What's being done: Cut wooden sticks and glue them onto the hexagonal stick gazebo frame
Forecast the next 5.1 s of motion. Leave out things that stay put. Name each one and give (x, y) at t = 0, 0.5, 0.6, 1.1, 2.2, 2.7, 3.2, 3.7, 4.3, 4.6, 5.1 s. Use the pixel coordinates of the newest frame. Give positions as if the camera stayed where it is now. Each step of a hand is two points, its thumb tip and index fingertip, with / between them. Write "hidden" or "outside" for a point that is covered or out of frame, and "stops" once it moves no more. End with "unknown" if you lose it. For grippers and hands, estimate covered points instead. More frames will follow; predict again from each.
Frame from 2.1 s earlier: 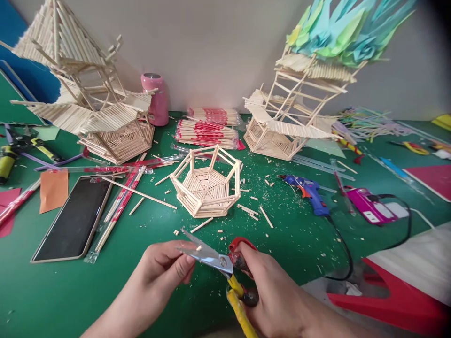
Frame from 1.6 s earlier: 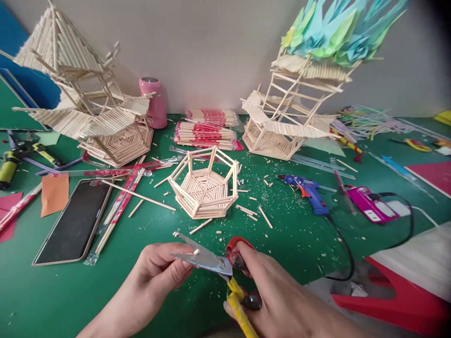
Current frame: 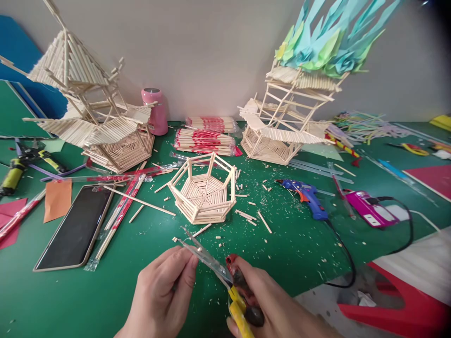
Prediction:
scissors with red and yellow handles: (229, 284) (226, 292) (225, 289) (220, 256) (213, 254) (214, 256) (233, 251) (245, 260) (273, 253) (268, 255) (259, 264)
thin wooden stick: (195, 251) (192, 256) (192, 256) (162, 249) (124, 281) (105, 288) (156, 231) (92, 267) (159, 228) (91, 288) (106, 285)
left hand: (193, 261)/(199, 278) (193, 265)/(201, 274) (193, 264)/(199, 275) (167, 255)/(167, 258) (183, 242)/(181, 244) (167, 235)/(168, 234) (156, 235)/(158, 234) (152, 226)/(152, 231) (162, 232)/(162, 236) (155, 237)/(157, 237) (158, 240)/(160, 237)
right hand: (235, 317)/(233, 290) outside/(232, 319) outside/(234, 319) (227, 274)/(232, 257) (219, 266)/(224, 247) (224, 265)/(228, 249) (228, 272)/(238, 253) (236, 282)/(241, 261) (259, 282)/(255, 252) (257, 286)/(256, 258) (246, 295)/(255, 267)

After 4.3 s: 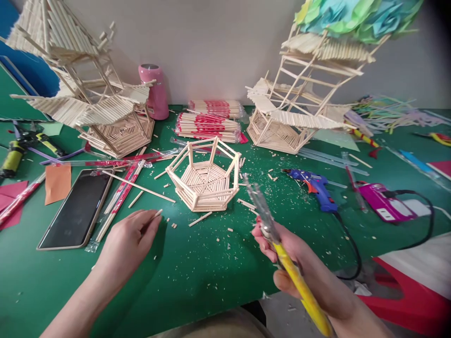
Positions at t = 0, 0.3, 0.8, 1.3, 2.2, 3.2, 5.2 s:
scissors with red and yellow handles: (276, 243) (270, 246) (261, 254) (258, 255) (259, 255) (259, 257) (249, 258)
thin wooden stick: (158, 214) (89, 268) (105, 266) (108, 283) (165, 220) stops
left hand: (161, 218)/(161, 222) (154, 223)/(156, 223) (157, 226)/(160, 222) (161, 224)/(161, 222) (163, 224)/(162, 225) stops
right hand: (259, 271)/(257, 242) (257, 275)/(257, 247) (244, 284)/(256, 257) (240, 289)/(252, 255) (246, 288)/(255, 255) (250, 291)/(245, 249) (246, 291)/(248, 259)

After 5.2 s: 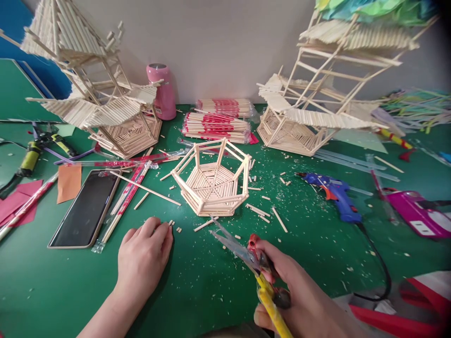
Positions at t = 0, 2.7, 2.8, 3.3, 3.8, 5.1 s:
scissors with red and yellow handles: (259, 272) (240, 269) (239, 270) (236, 271) (237, 276) hidden
thin wooden stick: (170, 223) (169, 234) (176, 237) (190, 248) (196, 255) (203, 260)
left hand: (169, 226)/(167, 232) (166, 237)/(169, 240) (173, 238)/(176, 241) (190, 253)/(191, 250) (196, 258)/(201, 258) (188, 264)/(198, 272)
right hand: (254, 310)/(257, 274) (239, 309)/(242, 272) (235, 309)/(243, 274) (237, 310)/(242, 269) (240, 316)/(244, 274) unknown

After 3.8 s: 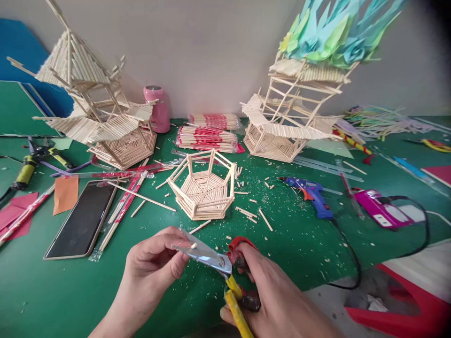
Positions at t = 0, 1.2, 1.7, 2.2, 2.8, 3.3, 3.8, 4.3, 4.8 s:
thin wooden stick: (190, 248) (196, 251) (199, 237) (201, 242) stops
left hand: (191, 250)/(194, 250) (184, 256)/(192, 260) (187, 246)/(196, 246) (198, 242)/(206, 253) (198, 243)/(206, 251) (200, 243)/(209, 249) (202, 247)/(207, 254) (197, 244)/(202, 254) (200, 246)/(207, 256)

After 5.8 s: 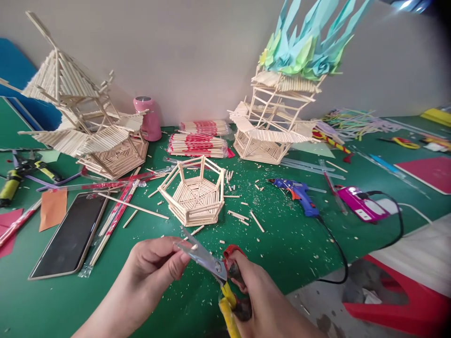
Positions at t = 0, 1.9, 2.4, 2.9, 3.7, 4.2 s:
left hand: (192, 253)/(201, 266) (191, 258)/(202, 272) (190, 249)/(195, 266) (191, 256)/(198, 261) (187, 255)/(191, 269) (188, 254)/(193, 264)

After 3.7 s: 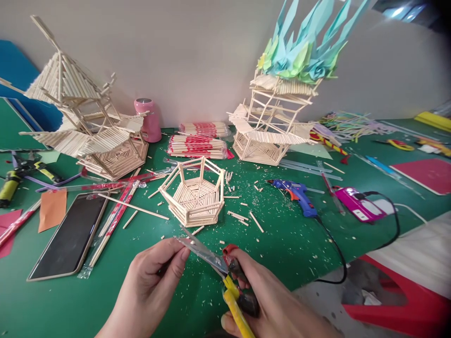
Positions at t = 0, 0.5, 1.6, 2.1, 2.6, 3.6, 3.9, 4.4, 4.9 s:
scissors with red and yellow handles: (226, 275) (226, 277) (220, 293) (219, 294) (222, 279) (205, 256) (212, 254) (237, 261) (233, 267)
thin wooden stick: (189, 244) (189, 244) (114, 321) (116, 318) (112, 313) (103, 279) (149, 227) (150, 235) (106, 276)
left hand: (188, 254)/(191, 268) (188, 253)/(193, 263) (182, 264)/(190, 258) (180, 262)/(189, 257) (174, 258)/(180, 260) (167, 242)/(163, 251) (154, 234)/(154, 237) (149, 242)/(151, 241) (158, 257)/(163, 259)
right hand: (231, 319)/(229, 276) (231, 324)/(226, 276) outside/(219, 316) outside/(223, 321) (225, 314)/(224, 295) (211, 267)/(216, 248) (217, 267)/(221, 247) (237, 290)/(233, 261) (235, 289)/(234, 261)

